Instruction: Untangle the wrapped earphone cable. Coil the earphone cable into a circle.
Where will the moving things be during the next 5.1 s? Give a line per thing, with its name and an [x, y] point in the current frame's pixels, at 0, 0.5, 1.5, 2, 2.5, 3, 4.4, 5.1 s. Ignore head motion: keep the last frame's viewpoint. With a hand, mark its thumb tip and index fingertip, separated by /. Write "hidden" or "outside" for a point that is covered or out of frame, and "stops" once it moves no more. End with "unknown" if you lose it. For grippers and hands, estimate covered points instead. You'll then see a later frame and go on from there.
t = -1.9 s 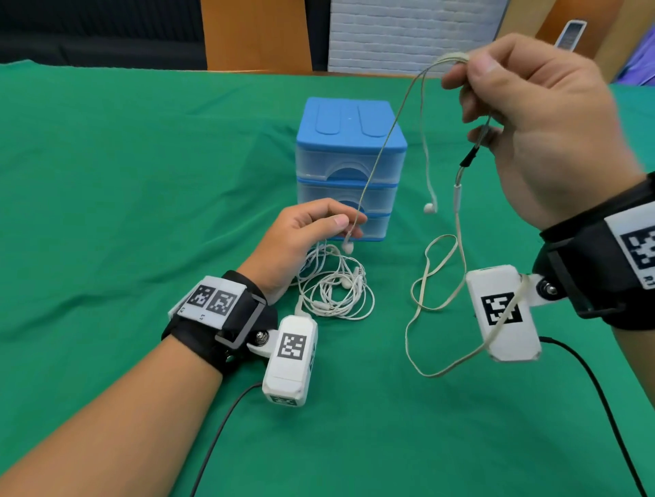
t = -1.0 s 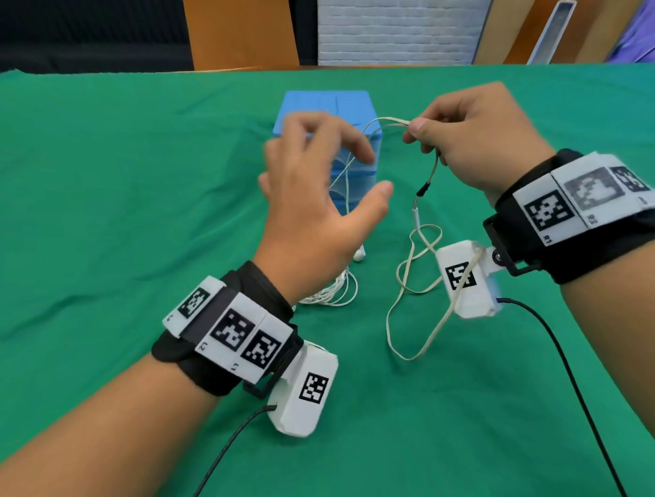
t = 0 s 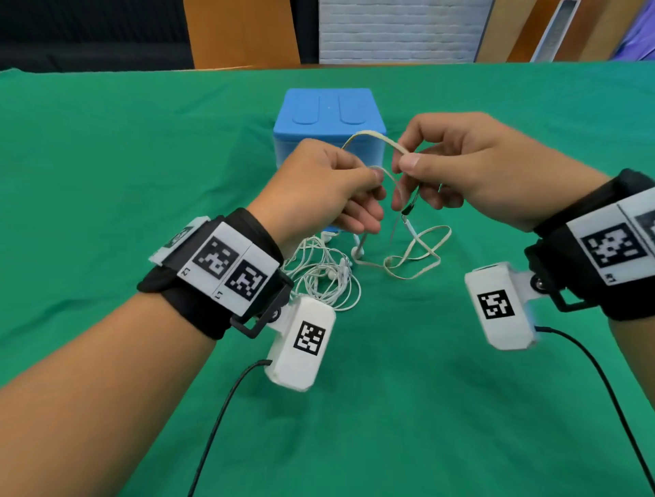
cream flat-cable earphones: [406, 217] [408, 213] [404, 238] [384, 266] stops
tangled white earphones: [322, 275] [322, 275] [316, 278] [320, 281] [323, 271] [337, 270] [322, 236] [337, 236]
left hand: [377, 175]/[376, 198] [371, 178]/[385, 173] [330, 232]/[324, 237] [322, 248]/[333, 242] [304, 208]/[313, 206] [335, 316]/[347, 237] [316, 219]/[326, 219] [321, 222]/[330, 225]
right hand: [401, 160]/[404, 168] [412, 141]/[406, 163] [458, 208]/[406, 219] [329, 262]/[330, 252] [351, 257]/[344, 246] [350, 242]/[353, 232] [348, 228]/[348, 205] [372, 223]/[361, 211]

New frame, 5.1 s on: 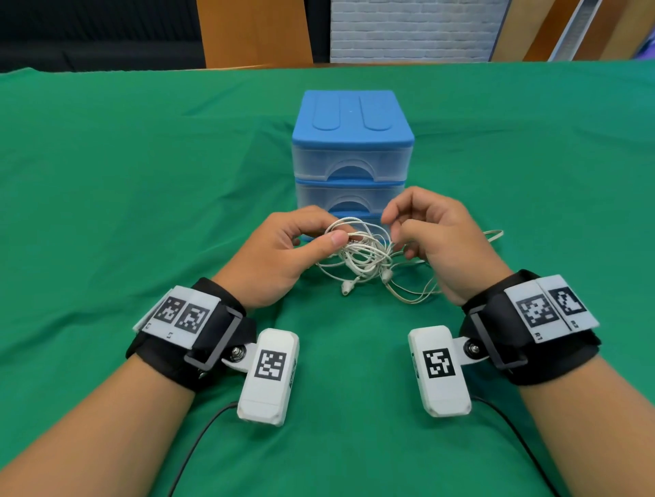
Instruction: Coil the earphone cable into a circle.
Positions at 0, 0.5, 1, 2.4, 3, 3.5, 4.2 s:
tangled white earphones: [360, 253] [344, 253] [353, 258] [345, 255] [353, 263] [344, 261] [354, 263]
left hand: [341, 235]/[350, 238] [336, 228]/[345, 232] [335, 233]/[336, 236] [332, 229]/[336, 229] [344, 244]/[349, 231] [336, 231]/[338, 215] [343, 251]/[353, 207]
right hand: [397, 237]/[384, 224] [364, 255]/[368, 246] [377, 233]/[383, 245] [362, 241]/[372, 234] [362, 238]/[374, 240] [365, 239]/[365, 236] [376, 216]/[380, 229]

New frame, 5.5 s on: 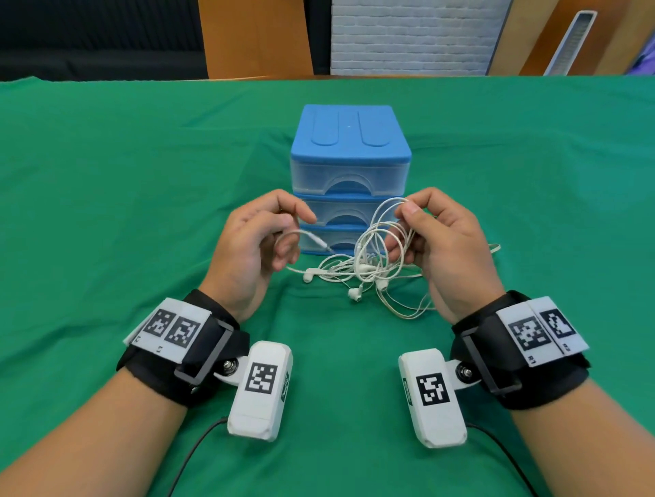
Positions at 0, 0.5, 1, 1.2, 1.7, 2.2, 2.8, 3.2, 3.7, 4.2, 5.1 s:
tangled white earphones: [370, 254] [369, 252] [353, 262] [337, 240] [327, 224] [329, 225] [343, 250] [337, 254] [335, 263] [328, 263] [325, 265]
left hand: [289, 222]/[309, 222] [305, 228]/[323, 228] [355, 265]/[358, 249] [333, 237]/[335, 239] [320, 221]/[321, 222] [325, 229]/[321, 225] [336, 246]/[340, 246] [334, 246]/[337, 251] [330, 248]/[330, 254] [323, 238]/[329, 244] [328, 233]/[329, 251]
right hand: [404, 207]/[404, 220] [408, 200]/[402, 212] [376, 215]/[370, 221] [383, 223]/[377, 214] [337, 274]/[347, 281] [354, 254]/[372, 234] [393, 210]/[381, 221] [395, 223]/[401, 227] [450, 179]/[457, 192] [486, 169]/[489, 182] [341, 255]/[344, 238]

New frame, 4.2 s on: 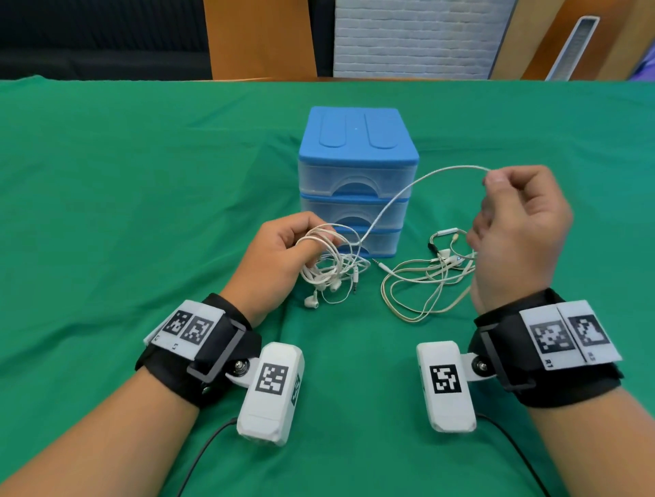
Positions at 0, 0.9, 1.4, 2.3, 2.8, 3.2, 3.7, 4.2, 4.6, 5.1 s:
tangled white earphones: [335, 264] [332, 266] [335, 258] [331, 244] [322, 245] [319, 246] [325, 250] [335, 261] [342, 277] [348, 283]
left hand: [330, 239]/[336, 246] [335, 234]/[336, 253] [334, 240]/[336, 255] [320, 217]/[331, 239] [308, 211]/[320, 234] [311, 211]/[321, 235] [315, 219]/[326, 233] [339, 241]/[329, 228] [357, 264]/[348, 247] [362, 268]/[351, 222]
right hand: [495, 172]/[497, 186] [348, 257]/[352, 239] [397, 212]/[398, 225] [423, 198]/[414, 200] [475, 186]/[464, 188] [358, 263]/[348, 249] [367, 236]/[363, 226] [398, 232]/[387, 227] [384, 222]/[379, 219] [359, 253]/[357, 246]

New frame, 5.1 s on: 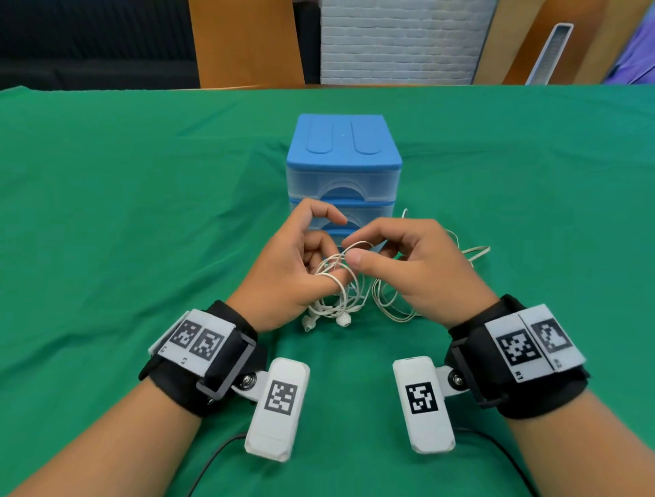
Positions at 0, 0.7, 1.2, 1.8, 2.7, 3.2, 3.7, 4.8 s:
tangled white earphones: [340, 285] [364, 276] [357, 288] [341, 280] [332, 272] [311, 262] [311, 259] [354, 259]
left hand: [353, 270]/[341, 226] [332, 268]/[356, 221] [352, 244]/[348, 249] [321, 213]/[317, 222] [330, 242]/[327, 264] [306, 228]/[287, 253] [311, 221]/[308, 246] [346, 271]/[360, 237]
right hand: [349, 255]/[347, 249] [378, 241]/[382, 231] [364, 245]/[362, 248] [365, 241]/[365, 241] [424, 193]/[449, 222] [472, 178]/[494, 120] [470, 197]/[470, 170] [410, 202]/[401, 214]

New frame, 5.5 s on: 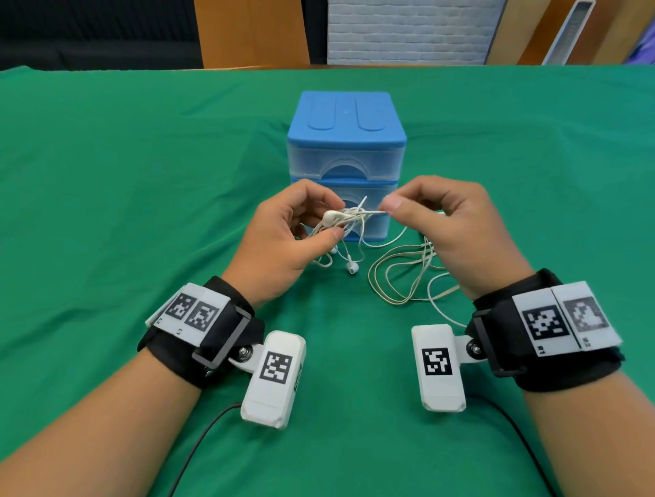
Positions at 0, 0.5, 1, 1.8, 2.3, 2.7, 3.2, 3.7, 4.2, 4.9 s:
tangled white earphones: [345, 225] [352, 226] [347, 247] [354, 259] [360, 255] [358, 254] [376, 261] [385, 264] [366, 266] [361, 265]
left hand: [344, 234]/[340, 212] [334, 222]/[341, 204] [340, 235]/[347, 218] [344, 227]/[351, 232] [344, 237]/[349, 230] [320, 191]/[326, 199] [311, 173]/[330, 230] [350, 276]/[327, 279] [312, 186]/[314, 204] [324, 224]/[322, 151]
right hand: [387, 198]/[386, 211] [391, 203]/[396, 214] [383, 209]/[388, 219] [374, 217]/[381, 219] [399, 186]/[397, 203] [390, 200]/[423, 223] [411, 171]/[431, 198] [441, 163]/[456, 192] [380, 202]/[376, 239] [364, 222]/[366, 232]

